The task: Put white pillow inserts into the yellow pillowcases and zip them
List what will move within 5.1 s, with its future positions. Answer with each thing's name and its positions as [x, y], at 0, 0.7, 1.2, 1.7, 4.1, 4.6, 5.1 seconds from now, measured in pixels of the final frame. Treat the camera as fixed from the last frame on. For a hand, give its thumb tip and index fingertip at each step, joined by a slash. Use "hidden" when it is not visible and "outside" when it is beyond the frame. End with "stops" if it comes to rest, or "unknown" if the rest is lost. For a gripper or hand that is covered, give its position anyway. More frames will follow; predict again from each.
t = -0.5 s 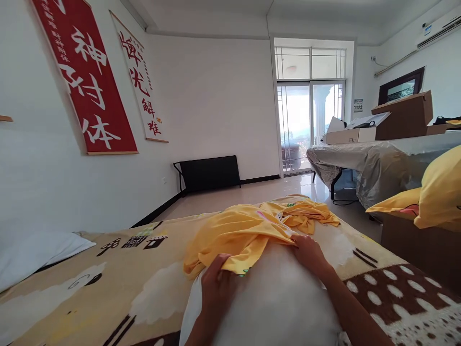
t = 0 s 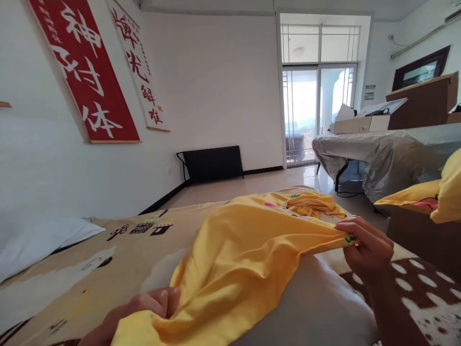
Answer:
yellow pillowcase: [241, 259] [251, 261] [257, 253] [251, 255] [254, 259] [251, 259] [247, 231]
white pillow insert: [306, 312] [306, 312] [306, 312] [300, 332] [290, 332] stops
right hand: [345, 234]/[335, 234] [310, 227]/[309, 231] [310, 225]/[314, 233] [310, 257]/[311, 261] [335, 215]/[332, 211] [334, 214]/[336, 214] [309, 227]/[305, 230]

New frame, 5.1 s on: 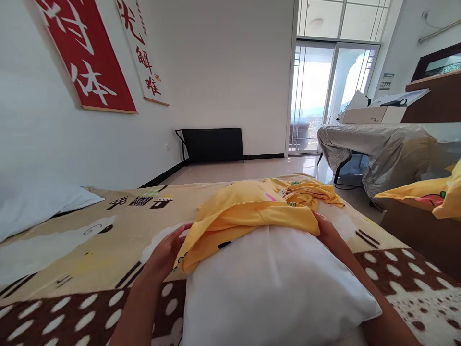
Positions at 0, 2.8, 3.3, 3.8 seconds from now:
yellow pillowcase: [249, 210] hidden [230, 192] [230, 192]
white pillow insert: [270, 284] [242, 193] [228, 225] [262, 246]
right hand: [309, 212]/[304, 214] [309, 182]/[309, 179] [327, 190]/[328, 189] [306, 209]/[304, 210]

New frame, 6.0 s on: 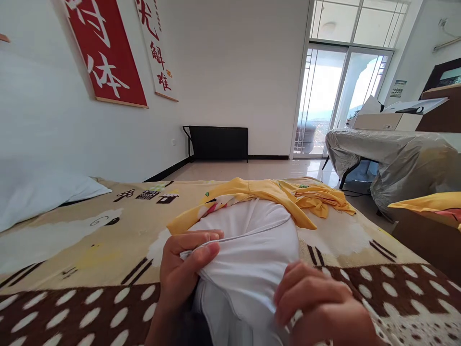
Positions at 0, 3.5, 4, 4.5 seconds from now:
yellow pillowcase: [241, 192] [257, 206] [286, 223] [272, 192]
white pillow insert: [245, 259] hidden hidden [247, 241]
left hand: [216, 243]/[214, 244] [274, 220]/[269, 226] [319, 281]/[318, 293] [261, 198]/[264, 202]

